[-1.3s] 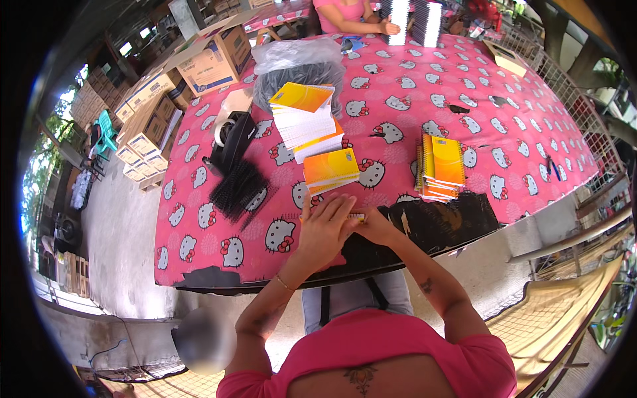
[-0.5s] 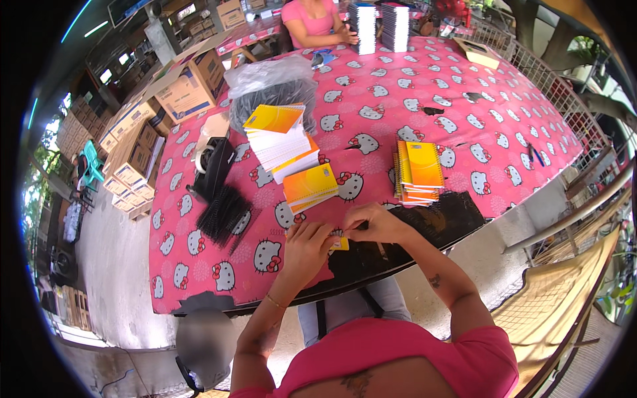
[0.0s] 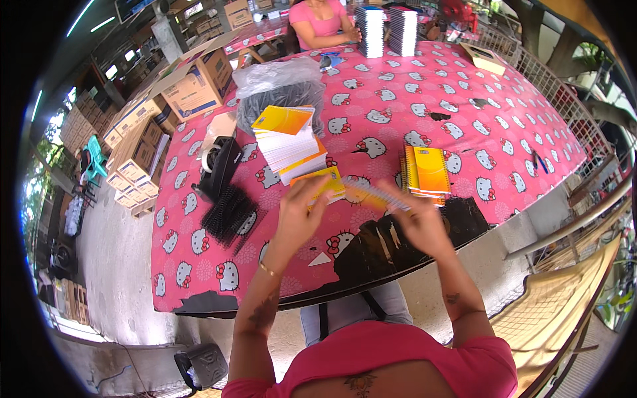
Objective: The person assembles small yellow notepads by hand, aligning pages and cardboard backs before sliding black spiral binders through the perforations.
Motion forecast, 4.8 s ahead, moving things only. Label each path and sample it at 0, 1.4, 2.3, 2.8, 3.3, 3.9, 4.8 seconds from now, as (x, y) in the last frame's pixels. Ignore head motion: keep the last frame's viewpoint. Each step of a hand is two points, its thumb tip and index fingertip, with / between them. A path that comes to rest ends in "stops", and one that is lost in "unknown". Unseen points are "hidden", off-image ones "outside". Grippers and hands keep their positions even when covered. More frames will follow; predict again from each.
yellow notepad: (376, 197) (428, 168) stops
yellow notepad: (322, 183) (339, 231) (333, 236) (332, 239) (342, 235) (336, 229) (338, 237)
left hand: (332, 201)/(332, 184) (301, 233)/(299, 224) (323, 238)/(302, 210) (321, 232)/(288, 201) (341, 244)/(312, 208) (350, 243)/(327, 208) (338, 236)/(333, 228)
right hand: (392, 212)/(381, 187) (344, 233)/(341, 224) (338, 238)/(331, 225) (333, 241)/(325, 228) (331, 240)/(322, 228) (330, 237)/(323, 230) (351, 230)/(347, 226)

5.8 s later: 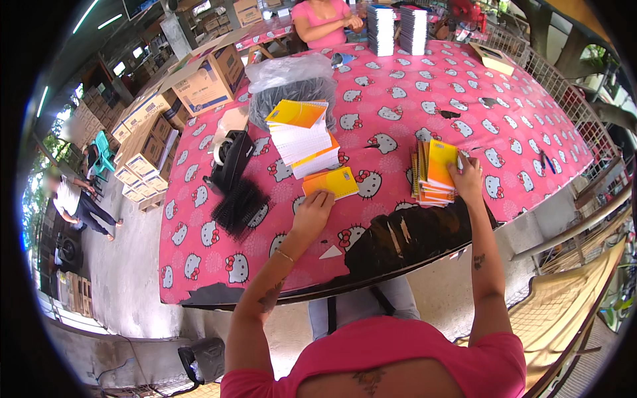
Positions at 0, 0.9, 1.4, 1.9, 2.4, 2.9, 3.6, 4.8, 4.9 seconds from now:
yellow notepad: (329, 183) (347, 222) (345, 224) (342, 229) (346, 226) (345, 232) (344, 226) (352, 222) (353, 225)
left hand: (329, 204)/(332, 194) (305, 227)/(303, 218) (310, 223)/(308, 213) (318, 227)/(314, 211) (334, 229)/(313, 198) (342, 224)/(311, 186) (338, 231)/(329, 208) (346, 225)/(345, 213) (347, 228)/(346, 217)
right hand: (454, 169)/(464, 153) (355, 227)/(349, 215) (356, 225)/(348, 216) (354, 229)/(346, 219) (354, 224)/(348, 211) (347, 233)/(339, 217) (347, 233)/(338, 223) (345, 231)/(340, 221) (352, 231)/(346, 217)

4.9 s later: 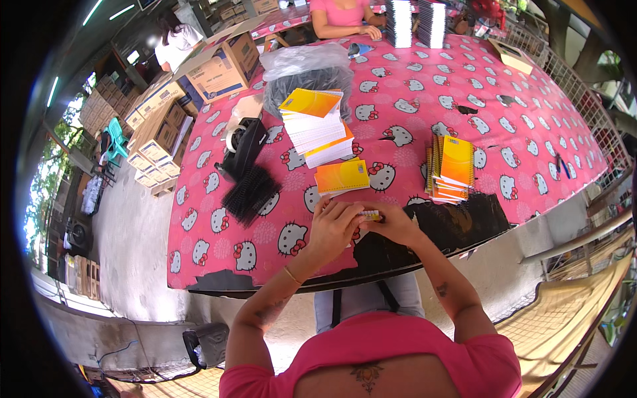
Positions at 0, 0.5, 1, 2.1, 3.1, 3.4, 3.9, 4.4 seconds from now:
yellow notepad: (366, 216) (365, 222) (370, 216) (458, 163) stops
yellow notepad: (342, 176) (342, 176) (342, 176) (364, 216) stops
left hand: (360, 219)/(360, 208) (366, 220)/(365, 208) (365, 219)/(369, 207) (348, 226)/(351, 201) (308, 213)/(308, 201) (320, 218)/(317, 211) (326, 217)/(325, 208) (340, 213)/(331, 187)
right hand: (364, 222)/(359, 208) (381, 213)/(377, 209) (378, 207)/(379, 202) (370, 220)/(376, 208) (370, 218)/(363, 207) stops

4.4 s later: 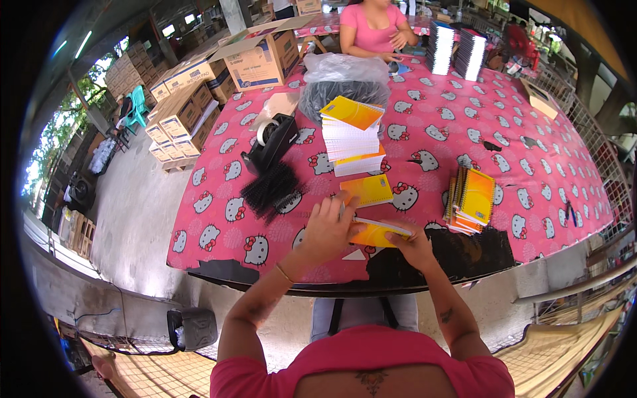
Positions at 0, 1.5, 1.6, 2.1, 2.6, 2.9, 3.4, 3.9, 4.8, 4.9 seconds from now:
yellow notepad: (376, 234) (383, 232) (382, 233) (386, 234) (385, 236) (382, 235) (380, 244) (430, 209) (479, 195) (479, 195)
yellow notepad: (367, 190) (367, 190) (367, 190) (367, 190) (367, 190) (367, 190) (367, 190) (367, 190) (349, 228) (343, 219)
left hand: (359, 225)/(355, 199) (377, 241)/(376, 209) (385, 254)/(379, 220) (394, 256)/(388, 218) (387, 237)/(389, 227) (389, 237)/(389, 221) (380, 243)/(380, 233) (413, 194)/(412, 181) (345, 233)/(346, 226) (338, 211)/(344, 214)
right hand: (386, 235)/(382, 224) (379, 237)/(374, 226) (377, 240)/(374, 230) (376, 241)/(372, 233) (397, 240)/(395, 230) (399, 234)/(395, 230) (392, 241)/(396, 236) (435, 208)/(438, 192) (369, 270)/(381, 234) (348, 292)/(345, 259)

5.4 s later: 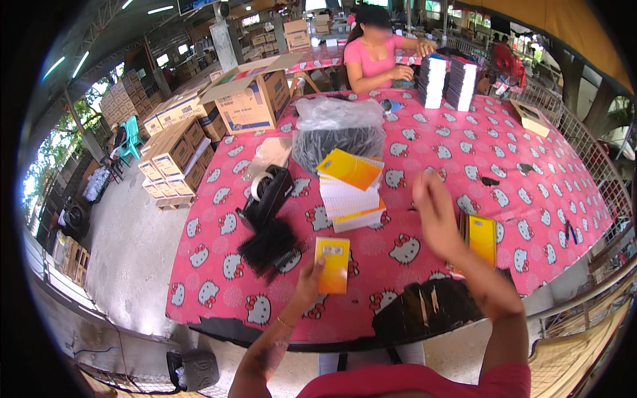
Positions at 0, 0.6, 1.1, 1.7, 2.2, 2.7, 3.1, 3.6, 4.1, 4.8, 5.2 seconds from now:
yellow notepad: (331, 265) (331, 266) (336, 264) (371, 286) (381, 283) (377, 283) (375, 284) (375, 284) (376, 288) (379, 296) (383, 293)
black spiral binder: hidden hidden hidden hidden (286, 257) (336, 293) (331, 287) (332, 278) (342, 277) hidden hidden
left hand: (322, 259)/(332, 261) (321, 265)/(330, 268) (332, 259)/(337, 261) (357, 294)/(351, 274) (293, 257)/(291, 248) (339, 286)/(340, 279) (336, 285)/(335, 276) (337, 279)/(334, 274) (349, 283)/(348, 271) (364, 296)/(353, 269) (368, 296)/(357, 267)
right hand: (412, 190)/(404, 191) (326, 141)/(334, 130) (358, 130)/(362, 106) (379, 286)/(383, 274) (390, 283)/(398, 270) (384, 286)/(380, 274) (385, 285)/(378, 278) (383, 287)/(379, 278) (384, 287)/(378, 277) (383, 291)/(377, 279) (388, 291)/(381, 278)

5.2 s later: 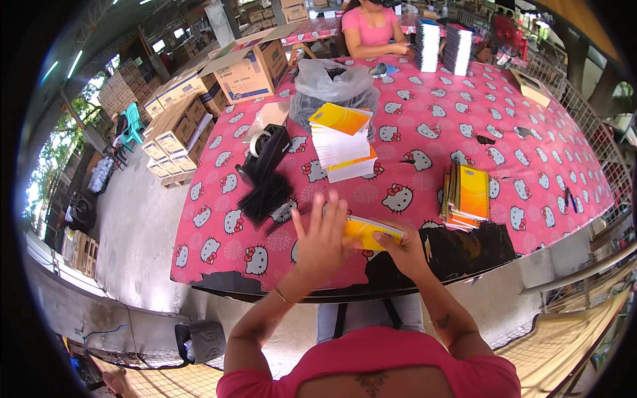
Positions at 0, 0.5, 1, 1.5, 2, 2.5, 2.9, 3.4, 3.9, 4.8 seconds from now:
yellow notepad: (370, 234) (371, 240) (369, 242) (372, 233) (370, 235) (374, 237) (376, 242) (471, 176) (466, 186) (447, 258)
stack of spiral-bound notepads: (466, 199) (466, 199) (466, 199) (466, 199) (466, 199) (466, 199) (466, 199) (466, 199) (464, 201) (475, 252)
left hand: (358, 240)/(346, 210) (369, 239)/(345, 199) (377, 253)/(356, 213) (377, 251)/(371, 220) (389, 255)/(377, 219) (376, 237)/(377, 228) (373, 240)/(374, 231) (384, 192)/(388, 180) (452, 173)/(447, 183) (450, 199)/(483, 220)
right hand: (377, 235)/(371, 222) (371, 240)/(366, 229) (365, 241)/(362, 228) (372, 240)/(366, 229) (371, 240)/(367, 233) (388, 239)/(384, 228) (388, 233)/(392, 229) (456, 212)/(460, 179) (479, 180)/(466, 187) (444, 271)/(505, 267)

